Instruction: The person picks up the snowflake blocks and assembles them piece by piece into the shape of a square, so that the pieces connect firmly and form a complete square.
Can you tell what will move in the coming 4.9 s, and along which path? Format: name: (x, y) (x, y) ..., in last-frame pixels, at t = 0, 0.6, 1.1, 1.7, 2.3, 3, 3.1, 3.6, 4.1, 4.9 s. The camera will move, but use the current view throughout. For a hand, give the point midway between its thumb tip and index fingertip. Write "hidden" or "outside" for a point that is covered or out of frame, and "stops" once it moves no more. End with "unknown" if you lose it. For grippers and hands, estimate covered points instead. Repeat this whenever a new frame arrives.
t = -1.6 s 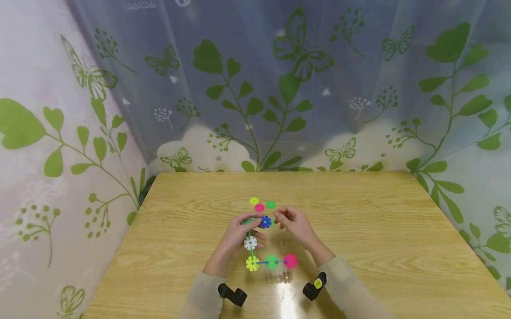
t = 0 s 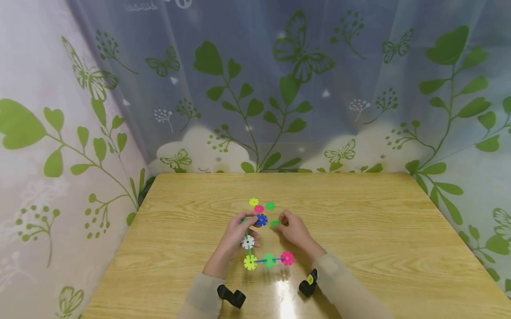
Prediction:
green snowflake block: (275, 223) (277, 218) (276, 219) (277, 221) (276, 220) (272, 220) (272, 220) (265, 221) stops
right hand: (276, 220) (277, 217) (276, 216) (278, 218) (275, 219) (273, 220) (271, 220) (270, 215) (273, 205) (271, 205)

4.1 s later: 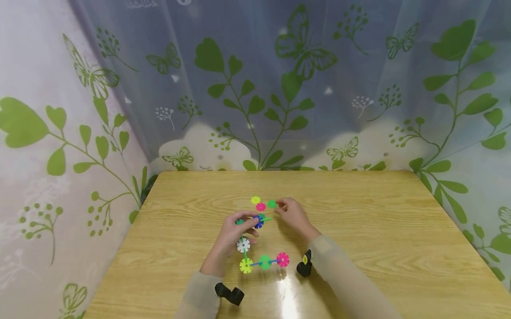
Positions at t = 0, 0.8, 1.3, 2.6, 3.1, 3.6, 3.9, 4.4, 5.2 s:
multicolored snowflake block assembly: (248, 253) (248, 254) (248, 253) (252, 251) (253, 252) (254, 253) (257, 252) (267, 254) (270, 260)
dark blue snowflake block: (259, 222) (260, 223) (259, 222) (260, 220) (261, 220) (261, 221) (264, 218) (265, 225) (262, 238)
light green snowflake block: (272, 204) (271, 205) (272, 204) (279, 212) (278, 214) (276, 214) (279, 211) (278, 212) (265, 218)
left hand: (259, 214) (259, 214) (259, 214) (260, 210) (262, 212) (262, 213) (263, 211) (264, 211) (269, 215)

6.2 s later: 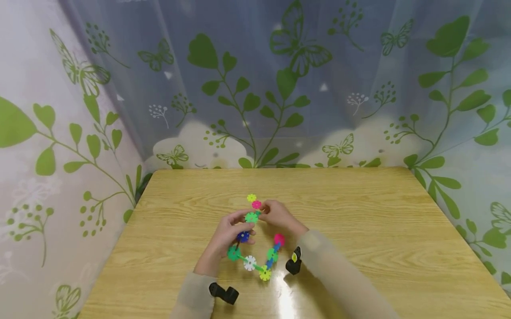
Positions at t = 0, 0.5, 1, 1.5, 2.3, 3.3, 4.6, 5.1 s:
multicolored snowflake block assembly: (252, 259) (251, 258) (252, 259) (256, 252) (258, 250) (262, 250) (251, 249) (249, 250)
dark blue snowflake block: (244, 237) (243, 236) (244, 236) (245, 230) (250, 228) (252, 230) (240, 229) (239, 231)
light green snowflake block: (252, 218) (251, 218) (251, 218) (252, 212) (254, 211) (256, 211) (245, 210) (245, 211)
left hand: (255, 214) (254, 214) (255, 214) (255, 208) (256, 204) (257, 204) (248, 205) (248, 206)
right hand: (259, 211) (257, 213) (258, 213) (264, 211) (267, 212) (265, 215) (262, 203) (259, 198)

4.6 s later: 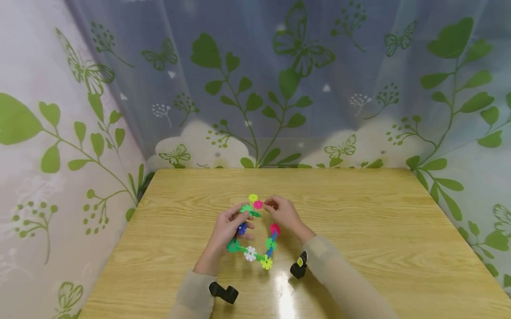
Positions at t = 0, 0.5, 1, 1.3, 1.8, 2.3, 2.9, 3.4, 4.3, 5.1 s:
multicolored snowflake block assembly: (252, 248) (251, 250) (249, 250) (250, 249) (249, 248) (254, 245) (257, 243) (258, 243) (262, 244) (262, 246)
pink snowflake block: (258, 205) (258, 205) (258, 205) (258, 206) (265, 203) (274, 204) (282, 204) (275, 206) (271, 212) (269, 212)
right hand: (264, 202) (260, 198) (258, 205) (259, 205) (264, 199) (273, 200) (282, 199) (274, 200) (270, 206) (267, 207)

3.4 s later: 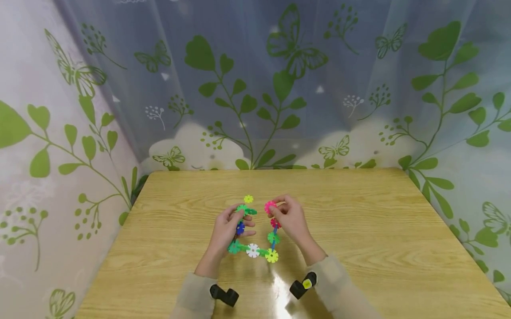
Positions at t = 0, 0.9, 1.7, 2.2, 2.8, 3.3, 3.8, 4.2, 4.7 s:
dark blue snowflake block: (240, 229) (244, 229) (245, 232) (244, 233) (243, 235) (239, 235) (239, 236) (239, 237) (236, 239)
light green snowflake block: (243, 209) (247, 210) (247, 212) (245, 211) (243, 214) (239, 214) stops
pink snowflake block: (270, 207) (266, 214) (264, 213) (263, 215) (261, 217) (258, 217) (258, 219) stops
right hand: (270, 202) (265, 208) (263, 208) (262, 208) (260, 211) (262, 204) (259, 197) (255, 193) (251, 191)

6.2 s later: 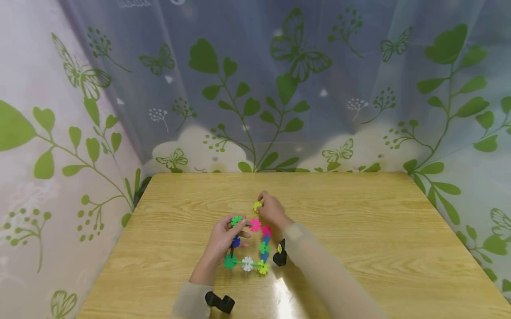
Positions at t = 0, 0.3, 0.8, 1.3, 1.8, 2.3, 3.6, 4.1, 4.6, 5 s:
multicolored snowflake block assembly: (248, 253) (250, 253) (252, 250) (254, 248) (258, 248) (262, 248) (260, 242) stops
dark blue snowflake block: (236, 242) (237, 241) (238, 240) (240, 238) stops
pink snowflake block: (255, 225) (256, 225) (256, 222) (257, 220) stops
yellow snowflake block: (257, 206) (263, 203) (265, 209) (268, 215) (270, 217) (269, 220) (267, 214) stops
right hand: (258, 203) (264, 200) (267, 205) (269, 213) (272, 215) (270, 221) (281, 214) stops

